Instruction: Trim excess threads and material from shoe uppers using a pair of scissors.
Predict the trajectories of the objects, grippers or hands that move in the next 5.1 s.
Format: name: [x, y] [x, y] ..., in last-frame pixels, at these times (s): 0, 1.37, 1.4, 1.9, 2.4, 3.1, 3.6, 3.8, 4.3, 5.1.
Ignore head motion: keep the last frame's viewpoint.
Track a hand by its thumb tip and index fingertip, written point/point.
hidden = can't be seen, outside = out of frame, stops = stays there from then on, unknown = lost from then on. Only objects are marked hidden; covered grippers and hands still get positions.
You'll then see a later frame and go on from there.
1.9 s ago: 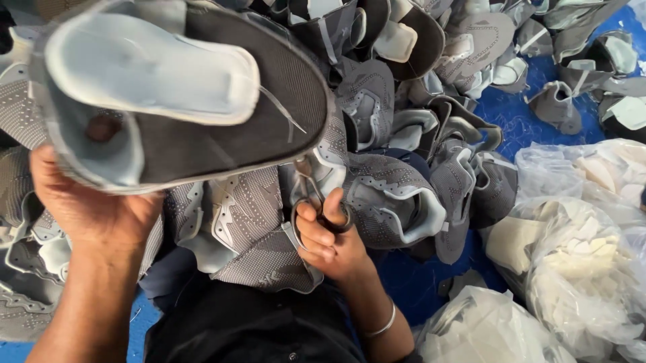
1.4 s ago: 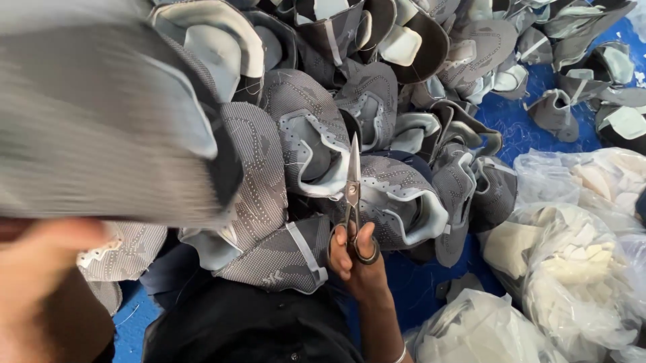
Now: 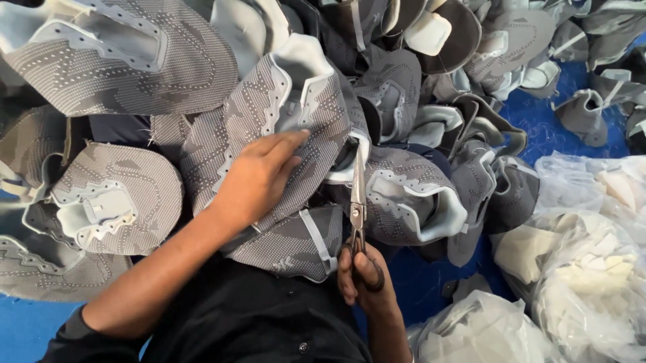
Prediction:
metal scissors: [357, 214] [311, 203] [311, 204] [302, 205] [316, 201] [322, 197] [338, 198] [347, 202] [353, 207] [320, 223]
grey knit shoe upper: [288, 126] [279, 126] [279, 126] [283, 123] [284, 124] [283, 120] [292, 109] [282, 69] [292, 138] [292, 141]
left hand: [297, 159]/[306, 131] [246, 125]/[246, 126] [244, 126]/[242, 127] [261, 152]/[255, 148] [258, 145]/[252, 143] [239, 146]/[231, 143] [290, 174]/[281, 141] [253, 118]/[251, 83] [297, 231]/[303, 205] [283, 161]/[286, 154]
right hand: [366, 255]/[345, 263] [351, 225]/[321, 253] [355, 223]/[320, 253] [351, 216]/[315, 257] [365, 214]/[331, 256] [365, 222]/[335, 249] [373, 234]/[338, 253] [378, 240]/[341, 253] [377, 242]/[348, 258] [362, 250]/[333, 279]

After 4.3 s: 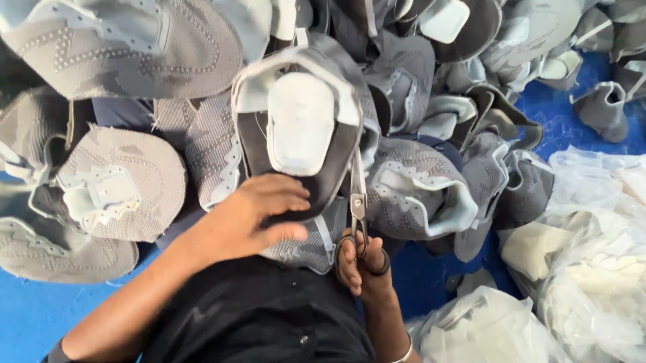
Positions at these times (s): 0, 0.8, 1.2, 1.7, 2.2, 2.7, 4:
metal scissors: [357, 207] [324, 223] [322, 224] [322, 217] [315, 219] [310, 211] [333, 215]
left hand: [300, 229]/[307, 204] [288, 159]/[291, 152] [287, 162]/[288, 153] [277, 158]/[279, 151] [258, 166]/[268, 158] [269, 168]/[276, 163] [291, 112]/[290, 106]
right hand: [381, 243]/[351, 258] [365, 250]/[336, 279] [365, 249]/[329, 281] [360, 247]/[330, 273] [366, 238]/[330, 276] [354, 236]/[324, 267] [370, 253]/[334, 271]

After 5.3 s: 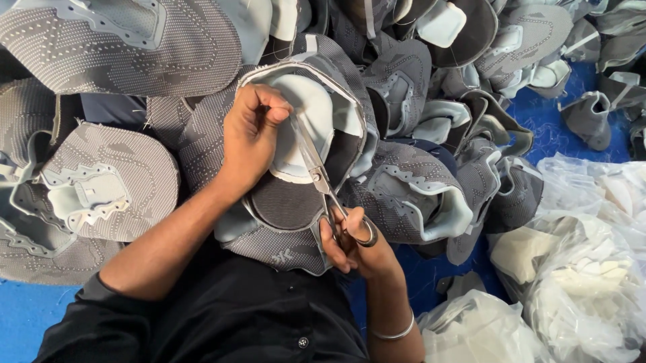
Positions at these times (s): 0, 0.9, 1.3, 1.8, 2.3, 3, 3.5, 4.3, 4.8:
metal scissors: [321, 179] [357, 184] [359, 189] [353, 205] [321, 198] [323, 191] [323, 193] [370, 202] [371, 195]
grey knit shoe upper: [301, 141] [302, 141] [302, 141] [306, 146] [313, 149] [315, 149] [315, 146] [306, 112] [290, 134]
left hand: [286, 108]/[280, 108] [258, 126]/[226, 93] [259, 153]/[253, 142] [288, 144]/[264, 102] [288, 148]/[269, 115] [292, 153]/[272, 126] [293, 155]/[275, 138] [297, 185]/[300, 131] [244, 172]/[244, 142]
right hand: [363, 215]/[325, 237] [379, 226]/[342, 231] [379, 229]/[345, 233] [391, 248]/[342, 251] [368, 241]/[332, 254] [363, 239]/[334, 249] [354, 244]/[332, 253] [380, 232]/[348, 238] [378, 227]/[349, 231]

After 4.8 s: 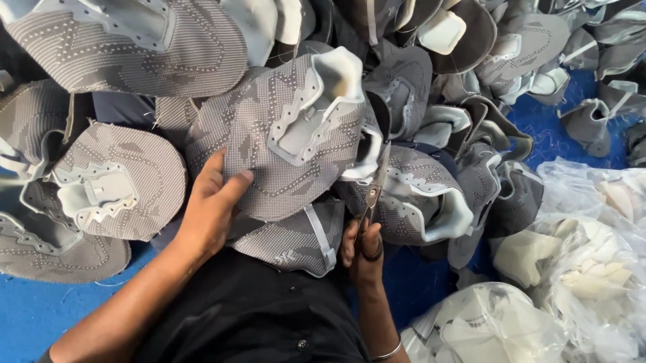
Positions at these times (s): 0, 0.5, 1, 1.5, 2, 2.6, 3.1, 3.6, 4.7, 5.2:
metal scissors: [372, 197] [370, 194] [371, 196] [369, 198] [369, 195] [368, 197] [361, 227] [357, 239] [343, 243] [345, 245]
grey knit shoe upper: [293, 136] [292, 132] [318, 134] [279, 92] [303, 152] [295, 136] [285, 135] [287, 133] [286, 138] [289, 138]
left hand: [247, 173]/[248, 145] [247, 158]/[221, 116] [236, 137]/[259, 111] [251, 137]/[206, 76] [298, 241]/[311, 209] [285, 157]/[294, 145] [292, 196]/[310, 178] [320, 194]/[337, 176] [300, 183]/[313, 179] [302, 157]/[303, 151]
right hand: [380, 228]/[351, 233] [375, 224]/[349, 232] [375, 222]/[349, 229] [374, 224]/[350, 231] [375, 222]/[350, 229] [373, 224]/[347, 231] [374, 274]/[351, 273] [382, 277]/[352, 284] [383, 284]/[347, 292] [383, 286]/[347, 294]

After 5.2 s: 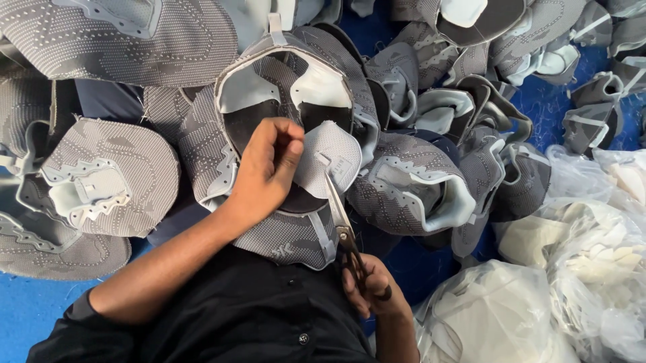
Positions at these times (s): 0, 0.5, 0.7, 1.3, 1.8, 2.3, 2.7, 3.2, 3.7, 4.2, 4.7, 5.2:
metal scissors: [345, 236] [346, 233] [344, 232] [342, 231] [341, 226] [365, 204] [357, 217] [352, 210] [358, 215] [363, 215] stops
grey knit shoe upper: [286, 127] [285, 129] [287, 130] [286, 130] [284, 128] [291, 130] [302, 104] hidden hidden hidden hidden hidden
grey knit shoe upper: [361, 103] [361, 103] [361, 103] [361, 103] [361, 103] [361, 103] [361, 103] [361, 103] [361, 103] [361, 103] [361, 103] [339, 117]
left hand: [300, 147]/[300, 140] [300, 168]/[309, 161] [296, 165]/[306, 157] [297, 167]/[308, 161] [300, 154]/[294, 146] [310, 237]/[310, 153] [272, 155]/[306, 127] unknown
right hand: [385, 277]/[348, 284] [396, 268]/[353, 285] [396, 267]/[353, 286] [392, 266]/[349, 284] [377, 269]/[344, 281] [355, 240]/[345, 235] [347, 248]/[339, 243] [341, 251]/[341, 248] [347, 256]/[342, 251] [354, 255]/[343, 246] [354, 245]/[345, 238] [355, 245]/[346, 238]

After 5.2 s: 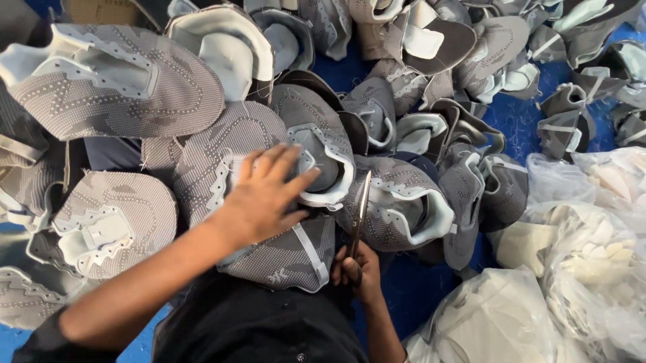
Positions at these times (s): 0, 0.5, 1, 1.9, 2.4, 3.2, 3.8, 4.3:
metal scissors: [356, 232] [357, 234] [353, 261] [352, 226] [330, 213] [322, 190] [325, 203] [372, 246]
grey knit shoe upper: [313, 143] [195, 90] [392, 121] [234, 100] [229, 95] [227, 88] [260, 88] [229, 183]
left hand: [303, 219]/[313, 168] [125, 123]/[179, 67] outside [226, 117]/[228, 96] [180, 113]/[204, 88] [172, 119]/[201, 88] [95, 87]/[151, 67] [235, 185]/[172, 80]
right hand: [348, 260]/[340, 255] [348, 264]/[342, 259] [349, 267]/[342, 263] [378, 259]/[345, 271] [385, 236]/[336, 270] [365, 212]/[336, 240] [376, 229]/[323, 255] [387, 229]/[340, 245]

